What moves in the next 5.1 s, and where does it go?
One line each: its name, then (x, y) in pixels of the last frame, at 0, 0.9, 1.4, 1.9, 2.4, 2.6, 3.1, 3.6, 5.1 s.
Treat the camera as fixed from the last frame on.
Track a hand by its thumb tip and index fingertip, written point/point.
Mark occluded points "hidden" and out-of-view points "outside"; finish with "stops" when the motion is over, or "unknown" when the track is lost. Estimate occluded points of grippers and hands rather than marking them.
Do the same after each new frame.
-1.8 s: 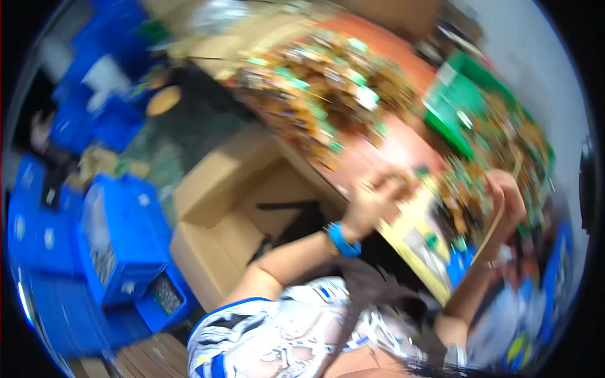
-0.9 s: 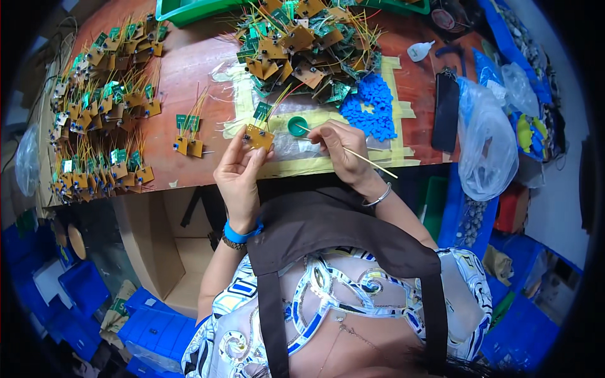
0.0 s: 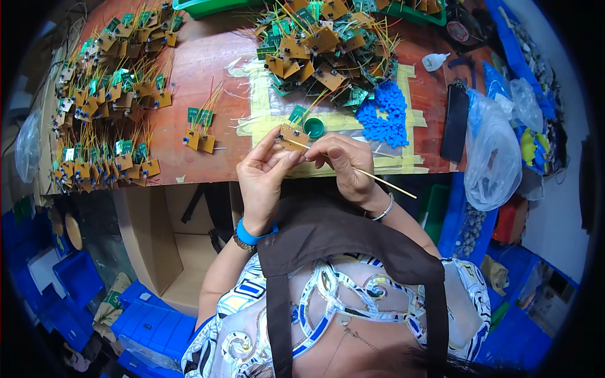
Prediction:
thin wooden stick: (352, 168) (393, 153) (382, 140) (371, 190) (352, 161) (351, 161) (350, 165) (346, 166) (378, 164)
brown circuit board wired to green board: (293, 139) (297, 139) (304, 140) (328, 144) (321, 150) (320, 151) (320, 154) (320, 160) (206, 146)
small blue plastic cap: hidden hidden hidden (328, 139) (318, 139) (319, 140) (315, 140) (309, 142) hidden
left hand: (295, 155)/(281, 126) (293, 156)/(279, 127) (297, 154)/(281, 124) (318, 154)/(309, 122) (314, 153)/(308, 123) (314, 153)/(309, 124) (314, 152)/(312, 125) (312, 151)/(313, 127) (241, 84)/(238, 76)
right hand: (335, 149)/(313, 156) (383, 123)/(388, 114) (376, 117)/(381, 112) (339, 141)/(344, 135) (328, 144)/(325, 133) (326, 144)/(325, 132) (325, 146)/(328, 135) (322, 144)/(325, 135) (363, 140)/(334, 126)

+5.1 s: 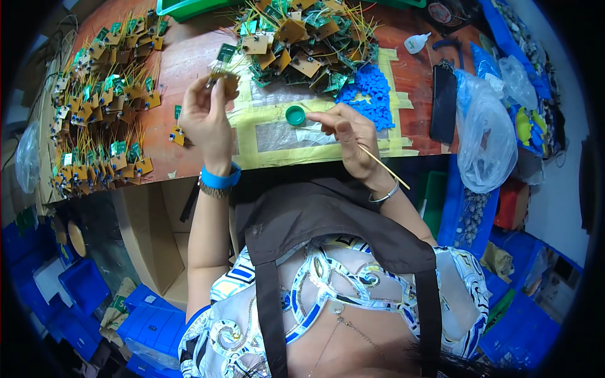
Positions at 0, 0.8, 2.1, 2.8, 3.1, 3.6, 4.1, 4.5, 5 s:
thin wooden stick: (359, 146) (336, 148) (354, 121) (318, 144) (314, 146) (312, 143) (304, 146) (330, 129) (348, 136)
brown circuit board wired to green board: (223, 82) (277, 128) (259, 132) (280, 127) (281, 130) (279, 130) (270, 130) (186, 129) (188, 132)
left hand: (222, 80)/(220, 73) (274, 137)/(267, 116) (258, 141)/(249, 121) (286, 139)/(279, 112) (283, 137)/(277, 112) (280, 133)/(280, 111) (262, 130)/(272, 116) (174, 128)/(177, 117) (212, 95)/(204, 82)
right hand: (340, 123)/(314, 113) (324, 128)/(293, 140) (348, 103)/(351, 93) (293, 130)/(293, 120) (290, 129)/(287, 116) (288, 125)/(284, 114) (278, 129)/(271, 119) (296, 110)/(291, 98) (321, 116)/(317, 108)

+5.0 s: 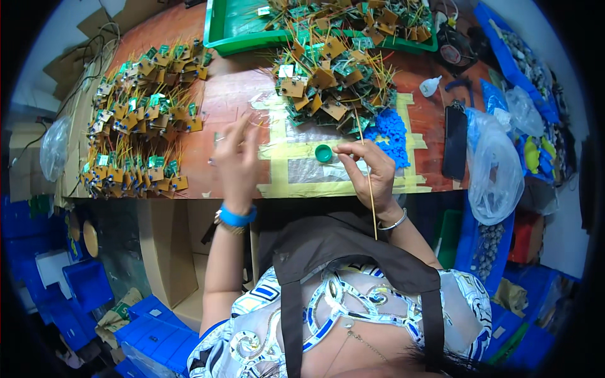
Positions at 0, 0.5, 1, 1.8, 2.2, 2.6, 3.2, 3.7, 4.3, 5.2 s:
thin wooden stick: (368, 173) (376, 192) (363, 183) (354, 186) (353, 192) (396, 176) (363, 168) (350, 183) (341, 183) (341, 184)
brown circuit board wired to green board: hidden (260, 92) (275, 161) (304, 161) (306, 162) (299, 163) (303, 162) (310, 161) (315, 171) (316, 171)
small blue plastic cap: hidden hidden hidden hidden hidden hidden (350, 150) (335, 157) (313, 167) (312, 166)
left hand: (252, 129)/(245, 117) (262, 87)/(258, 81) (266, 160)/(266, 147) (302, 173)/(295, 153) (304, 174)/(298, 154) (298, 173)/(291, 154) (301, 172)/(294, 152) (311, 173)/(305, 153) (313, 175)/(312, 157) (315, 175)/(317, 159)
right hand: (345, 155)/(343, 148) (351, 154)/(347, 146) (345, 161)/(330, 163) (344, 167)/(320, 175) (329, 173)/(320, 176) (373, 150)/(374, 144) (354, 154)/(357, 144) (325, 168)/(330, 161) (322, 169)/(319, 162) (321, 169)/(321, 162)

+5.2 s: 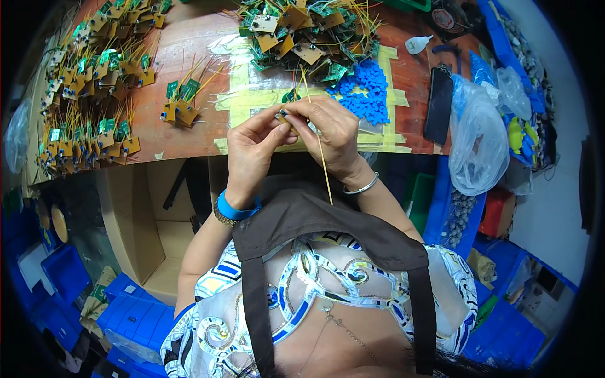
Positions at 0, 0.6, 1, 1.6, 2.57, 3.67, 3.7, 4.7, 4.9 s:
thin wooden stick: (317, 134) (315, 134) (324, 128) (350, 132) (353, 135) (376, 129) (374, 127) (328, 134) (310, 135)
brown circuit board wired to green board: (286, 119) (286, 122) (217, 103) (181, 111) stops
brown circuit board wired to green board: (264, 24) (264, 24) (264, 24) (261, 26) (249, 106) (274, 107) (275, 106) (288, 111) (282, 107)
left hand: (286, 124)/(288, 106) (279, 120)/(283, 104) (208, 103)/(210, 91) (258, 29)/(245, 25) (239, 106)/(237, 93) (269, 116)/(263, 98) (270, 116)/(263, 98) (285, 120)/(279, 101) (284, 118)/(278, 99)
right hand: (293, 117)/(294, 108) (289, 117)/(289, 108) (295, 101)/(294, 88) (332, 104)/(324, 86) (340, 110)/(311, 119) (366, 94)/(350, 87) (359, 94)/(350, 88) (312, 114)/(311, 106) (298, 122)/(291, 109)

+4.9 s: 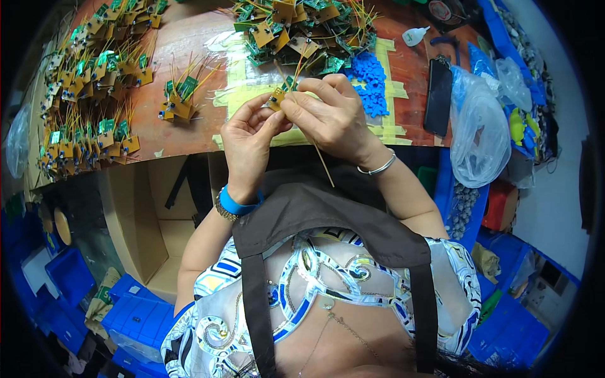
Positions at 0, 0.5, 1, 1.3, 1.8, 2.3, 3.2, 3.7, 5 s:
thin wooden stick: (307, 128) (310, 121) (312, 123) (312, 124) (306, 121) (327, 115) (347, 125) (345, 126) (335, 105)
brown circuit board wired to green board: (279, 101) (283, 109) (284, 110) (284, 111) (257, 104) (166, 112) stops
brown circuit board wired to green board: hidden hidden hidden hidden hidden hidden (185, 51) (252, 100) (272, 102)
small blue plastic cap: (291, 100) (284, 98) (281, 103) (278, 103) hidden hidden hidden hidden hidden
left hand: (281, 112)/(275, 94) (283, 115)/(279, 96) (284, 114)/(280, 96) (283, 113)/(281, 96) (241, 102)/(246, 94) (163, 114)/(155, 107) (187, 49)/(184, 37) (250, 104)/(244, 87) (269, 113)/(262, 92)
right hand: (295, 115)/(288, 102) (294, 104)/(291, 91) (293, 104)/(288, 90) (292, 105)/(288, 91) (280, 102)/(277, 86) (301, 92)/(300, 75) (334, 101)/(307, 101) (329, 102)/(307, 110) (327, 88)/(331, 80)

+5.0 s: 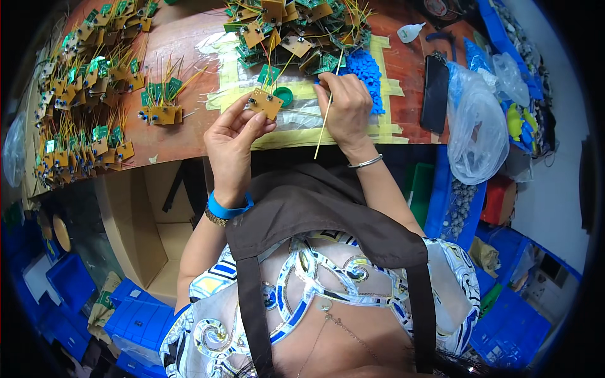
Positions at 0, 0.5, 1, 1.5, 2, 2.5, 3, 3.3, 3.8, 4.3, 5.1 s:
thin wooden stick: (329, 104) (323, 103) (307, 124) (307, 123) (311, 126) (312, 127) (309, 128) (296, 123) (324, 108) (348, 121) (343, 129)
brown circuit board wired to green board: (265, 104) (265, 103) (274, 114) (275, 115) (277, 117) (277, 117) (274, 116) (258, 115) (152, 109) stops
brown circuit board wired to green board: hidden hidden hidden hidden hidden hidden hidden hidden hidden (267, 9) (207, 94)
small blue plastic cap: (317, 82) (298, 92) (274, 105) (272, 105) (270, 105) (270, 105) (267, 104) hidden hidden hidden hidden
left hand: (262, 115)/(254, 94) (262, 112)/(254, 92) (272, 118)/(270, 98) (275, 119)/(275, 97) (268, 111)/(275, 98) (268, 110)/(274, 98) (266, 108)/(273, 96) (246, 100)/(257, 94) (149, 103)/(143, 97) (275, 17)/(254, 9) (208, 94)/(191, 76)
right hand: (321, 87)/(325, 80) (318, 86)/(321, 79) (286, 109)/(284, 100) (285, 108)/(284, 98) (284, 107)/(283, 93) (282, 108)/(283, 97) (283, 107)/(282, 96) (269, 103)/(266, 91) (296, 87)/(296, 73) (320, 96)/(322, 79) (319, 104)/(301, 102)

